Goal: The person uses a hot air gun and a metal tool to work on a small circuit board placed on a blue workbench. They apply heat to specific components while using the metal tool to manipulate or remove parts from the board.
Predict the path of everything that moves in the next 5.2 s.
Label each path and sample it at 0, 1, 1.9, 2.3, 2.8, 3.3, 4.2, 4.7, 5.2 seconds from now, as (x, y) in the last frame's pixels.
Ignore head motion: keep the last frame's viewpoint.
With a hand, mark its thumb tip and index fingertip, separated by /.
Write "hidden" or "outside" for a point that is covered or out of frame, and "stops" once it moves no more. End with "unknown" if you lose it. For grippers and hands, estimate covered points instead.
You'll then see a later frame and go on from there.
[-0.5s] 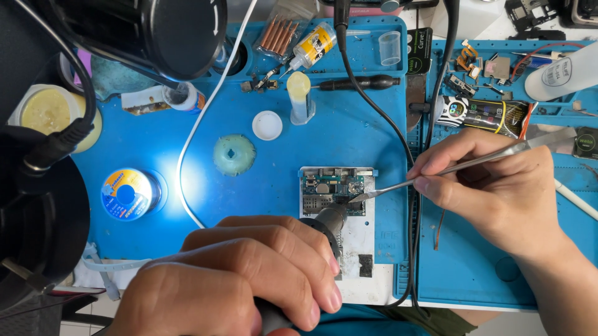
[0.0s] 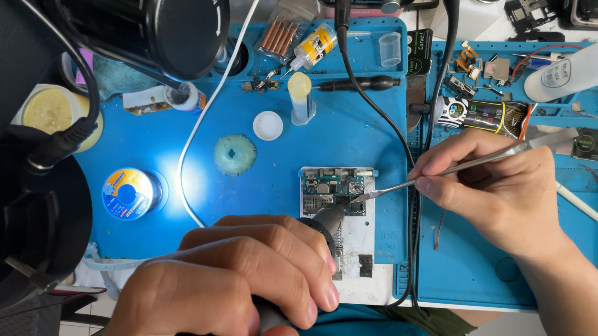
slim metal blade tool: (469, 164) (469, 165) (475, 160) (473, 160) (470, 159) (467, 157) (462, 152) (460, 152) (444, 137)
right hand: (420, 178)/(430, 178) (420, 179)/(429, 179) (423, 174)/(436, 176) (422, 172)/(431, 174) (420, 173)/(431, 174) (418, 172)/(427, 172) (417, 168)/(424, 168) (417, 168)/(423, 164) (413, 166)/(411, 144)

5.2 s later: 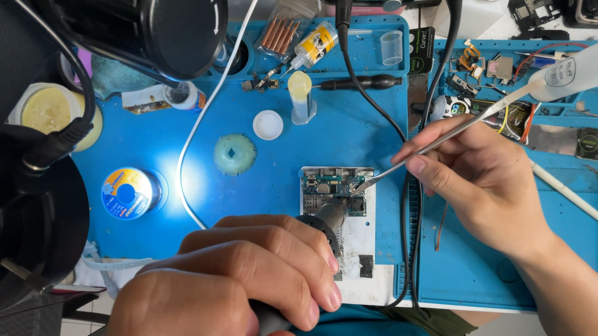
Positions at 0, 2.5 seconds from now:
slim metal blade tool: (446, 137) (459, 142)
right hand: (414, 166)/(413, 144) (414, 166)/(424, 168)

